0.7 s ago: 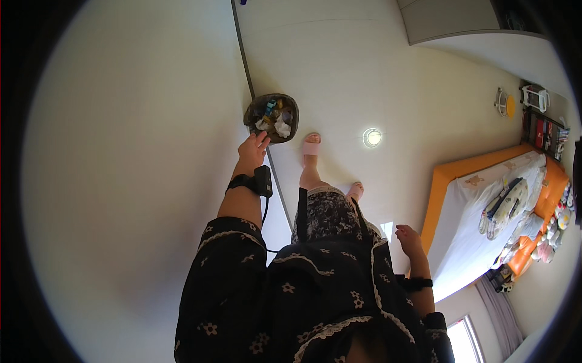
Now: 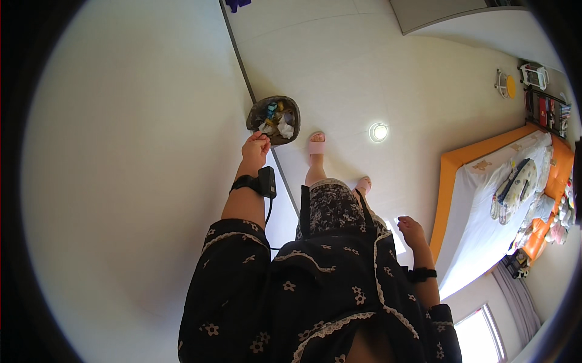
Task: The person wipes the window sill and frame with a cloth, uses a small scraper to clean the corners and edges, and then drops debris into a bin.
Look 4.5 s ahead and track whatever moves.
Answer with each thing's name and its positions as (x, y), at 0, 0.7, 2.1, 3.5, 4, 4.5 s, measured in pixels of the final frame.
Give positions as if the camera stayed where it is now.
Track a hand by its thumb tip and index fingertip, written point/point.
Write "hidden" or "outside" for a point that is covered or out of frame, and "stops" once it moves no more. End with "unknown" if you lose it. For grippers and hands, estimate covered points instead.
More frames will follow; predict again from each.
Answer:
left hand: (264, 137)/(260, 133) (266, 145)/(260, 137) (216, 171)/(234, 150) (425, 217)/(420, 212) (449, 261)/(448, 260) (438, 275)/(436, 273)
right hand: (400, 223)/(400, 219) (400, 219)/(400, 216) (311, 149)/(313, 141) (355, 287)/(352, 284) (366, 300)/(363, 298) (362, 311)/(360, 310)

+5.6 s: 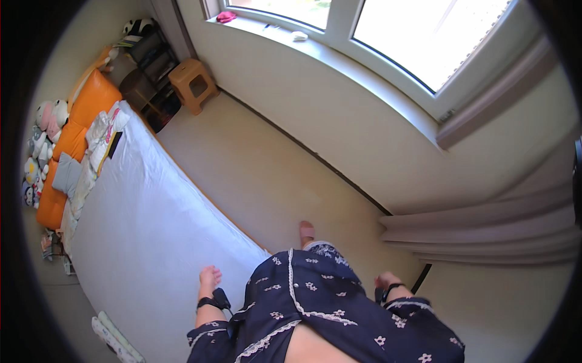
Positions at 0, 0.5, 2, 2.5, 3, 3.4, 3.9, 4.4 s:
wooden hand brush with black bristles: (111, 148) (111, 148) (111, 148) (111, 148) (113, 155) (119, 165) (145, 65) (172, 12)
left hand: (211, 266)/(213, 265) (199, 276)/(204, 278) (123, 147)/(124, 150) (124, 157)/(124, 157) (137, 161)/(136, 164) (133, 172)/(130, 180) (148, 96)/(156, 91) (185, 40)/(192, 40)
right hand: (377, 278)/(374, 281) (283, 138)/(283, 141) (225, 92)/(226, 94) (170, 83)/(173, 85) (187, 83)/(190, 86) (219, 99)/(223, 103) (158, 81)/(165, 80) (194, 34)/(198, 34)

